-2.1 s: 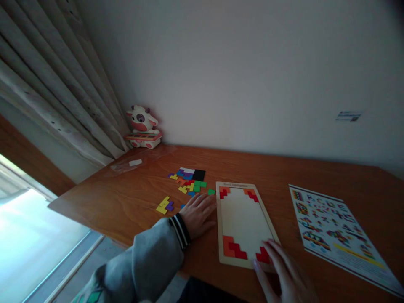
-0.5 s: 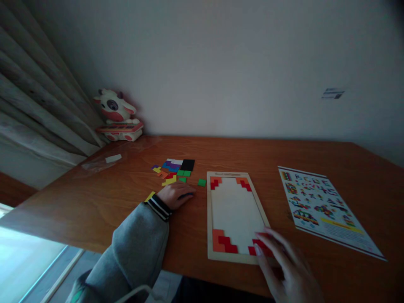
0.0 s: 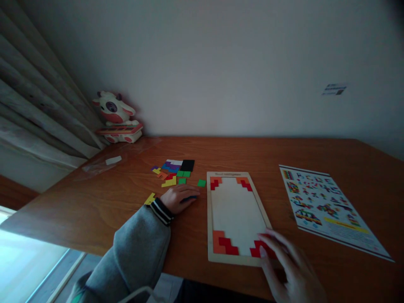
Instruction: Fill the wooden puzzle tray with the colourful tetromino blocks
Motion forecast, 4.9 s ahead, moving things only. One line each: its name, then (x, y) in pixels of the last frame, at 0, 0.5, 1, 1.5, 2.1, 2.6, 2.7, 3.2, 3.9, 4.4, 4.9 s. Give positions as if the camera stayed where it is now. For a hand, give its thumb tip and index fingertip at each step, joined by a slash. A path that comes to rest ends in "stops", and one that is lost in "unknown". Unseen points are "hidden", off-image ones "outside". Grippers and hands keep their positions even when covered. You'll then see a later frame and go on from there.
green square block: (201, 183) (201, 183) (202, 183) (227, 180) stops
green square block: (187, 174) (187, 174) (187, 174) (187, 174) (187, 174) (186, 173) (187, 176) (199, 179) (227, 183) (233, 182) (232, 180)
left hand: (195, 198)/(200, 195) (195, 198)/(202, 193) (203, 185)/(204, 179) (229, 184)/(228, 178) (220, 178)/(219, 175) (189, 176)/(191, 172) (189, 176)/(192, 174) (199, 181)/(204, 178) (224, 190)/(223, 186) (222, 195)/(222, 190) (222, 194)/(222, 190)
right hand: (263, 257)/(261, 236) (264, 256)/(261, 237) (262, 255)/(261, 236) (262, 254)/(261, 237) (261, 255)/(260, 237) (263, 255)/(262, 237) (262, 256)/(261, 236) (251, 197)/(247, 188) (232, 187)/(228, 185) (242, 186)/(232, 183) (238, 186)/(232, 180)

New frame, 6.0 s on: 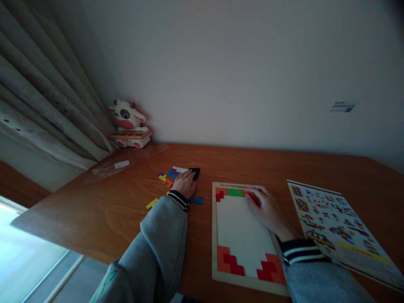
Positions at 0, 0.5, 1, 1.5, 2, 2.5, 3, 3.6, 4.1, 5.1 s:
black bar block: hidden hidden hidden hidden hidden hidden hidden (250, 218) (246, 257) (244, 260)
black bar block: hidden hidden hidden hidden hidden hidden hidden hidden (235, 206) (248, 224)
black bar block: hidden (201, 180) (199, 180) (200, 182) (200, 182) (202, 183) (213, 184) (233, 194) (238, 200) (246, 211)
left hand: (194, 181)/(196, 174) (201, 184)/(203, 182) (201, 184)/(203, 181) (201, 183)/(203, 181) (200, 183)/(204, 180) (201, 185)/(206, 182) (215, 187)/(217, 183) (235, 199)/(232, 193) (239, 207)/(235, 196) (246, 217)/(246, 218)
right hand: (248, 195)/(244, 191) (247, 195)/(244, 191) (248, 196)/(244, 192) (247, 196)/(244, 192) (248, 196)/(244, 192) (248, 196)/(244, 192) (245, 196)/(241, 191) (254, 215)/(249, 207) (248, 252)/(242, 240) (253, 225)/(252, 218)

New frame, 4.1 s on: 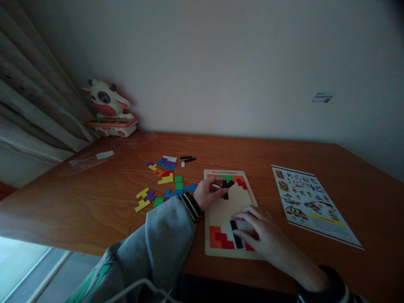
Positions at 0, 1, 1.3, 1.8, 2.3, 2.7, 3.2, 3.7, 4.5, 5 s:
black bar block: (225, 191) (238, 205) (241, 222) (238, 234) (239, 237) (239, 240) (239, 244) (239, 236) stops
black bar block: (229, 185) (236, 194) (237, 200) (238, 201) (239, 206) (237, 198) (236, 195) (236, 195) (245, 178) (246, 179)
left hand: (229, 192)/(225, 181) (237, 200)/(236, 201) (236, 203)/(234, 207) (237, 206)/(235, 208) (239, 212)/(236, 213) (238, 202)/(234, 205) (238, 201)/(234, 203) (236, 200)/(233, 200) (186, 174)/(187, 167) (169, 186)/(170, 177)
right hand: (237, 230)/(232, 221) (243, 206)/(241, 200) (244, 221)/(236, 210) (238, 232)/(236, 223) (237, 227)/(238, 225) (231, 222)/(235, 222) (232, 222)/(233, 224) (238, 196)/(237, 193) (250, 182)/(250, 180) (250, 183)/(250, 180)

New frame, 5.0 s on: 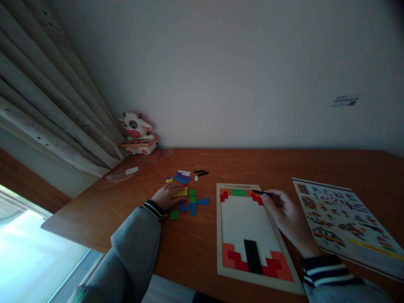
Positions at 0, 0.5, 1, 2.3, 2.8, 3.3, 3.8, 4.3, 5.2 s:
black bar block: (261, 193) (256, 195) (205, 195) stops
yellow tetromino block: (179, 194) (180, 192) (181, 191) (233, 208) (234, 210) (232, 203) (231, 206) (225, 196) (234, 227)
yellow tetromino block: (184, 192) (186, 188) (185, 189) (238, 204) (241, 203) (241, 202) (249, 197) (256, 192) (259, 229)
left hand: (185, 198)/(186, 189) (183, 193)/(187, 191) (181, 192)/(185, 191) (233, 212)/(236, 201) (235, 215)/(241, 207) (235, 208)/(230, 195) (232, 201)/(231, 195) (225, 193)/(222, 194) (239, 226)/(238, 221)
right hand: (265, 197)/(265, 194) (260, 200)/(260, 197) (215, 205)/(210, 195) (241, 205)/(240, 206) (237, 207)/(236, 206) (238, 204)/(239, 202) (248, 196)/(245, 191) (261, 194)/(259, 193) (260, 227)/(257, 223)

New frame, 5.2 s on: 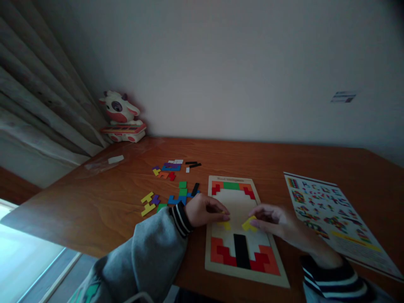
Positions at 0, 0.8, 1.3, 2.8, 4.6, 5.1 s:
yellow tetromino block: (225, 223) (230, 240) (231, 242) (226, 246) stops
yellow tetromino block: (250, 224) (249, 238) (250, 244) (248, 250) stops
left hand: (230, 221)/(229, 215) (236, 242)/(230, 226) (238, 241)/(230, 226) (229, 219)/(229, 217) (157, 213)/(161, 202) (182, 201)/(181, 196)
right hand: (251, 222)/(248, 218) (246, 237)/(245, 228) (244, 241)/(247, 230) (256, 214)/(256, 222) unknown

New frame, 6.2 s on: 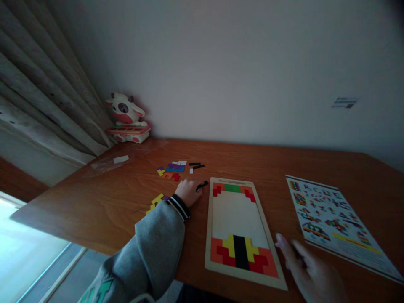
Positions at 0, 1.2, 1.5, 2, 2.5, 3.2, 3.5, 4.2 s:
black bar block: (203, 185) (221, 200) stops
black bar block: (198, 167) (198, 167) (201, 166) (206, 175) (203, 182) (218, 181) (241, 199) (245, 200)
left hand: (199, 188)/(203, 186) (215, 200)/(218, 198) (199, 172)/(202, 168) (202, 176)/(206, 176) (200, 185)/(203, 180) (214, 186)/(215, 181) (234, 205)/(234, 199) (222, 212)/(221, 209)
right hand: (279, 244)/(279, 252) (278, 244)/(279, 252) (279, 243)/(279, 252) (279, 243)/(279, 253) (289, 236)/(283, 242) (248, 195)/(244, 191) (243, 201)/(240, 203) (252, 199)/(249, 199)

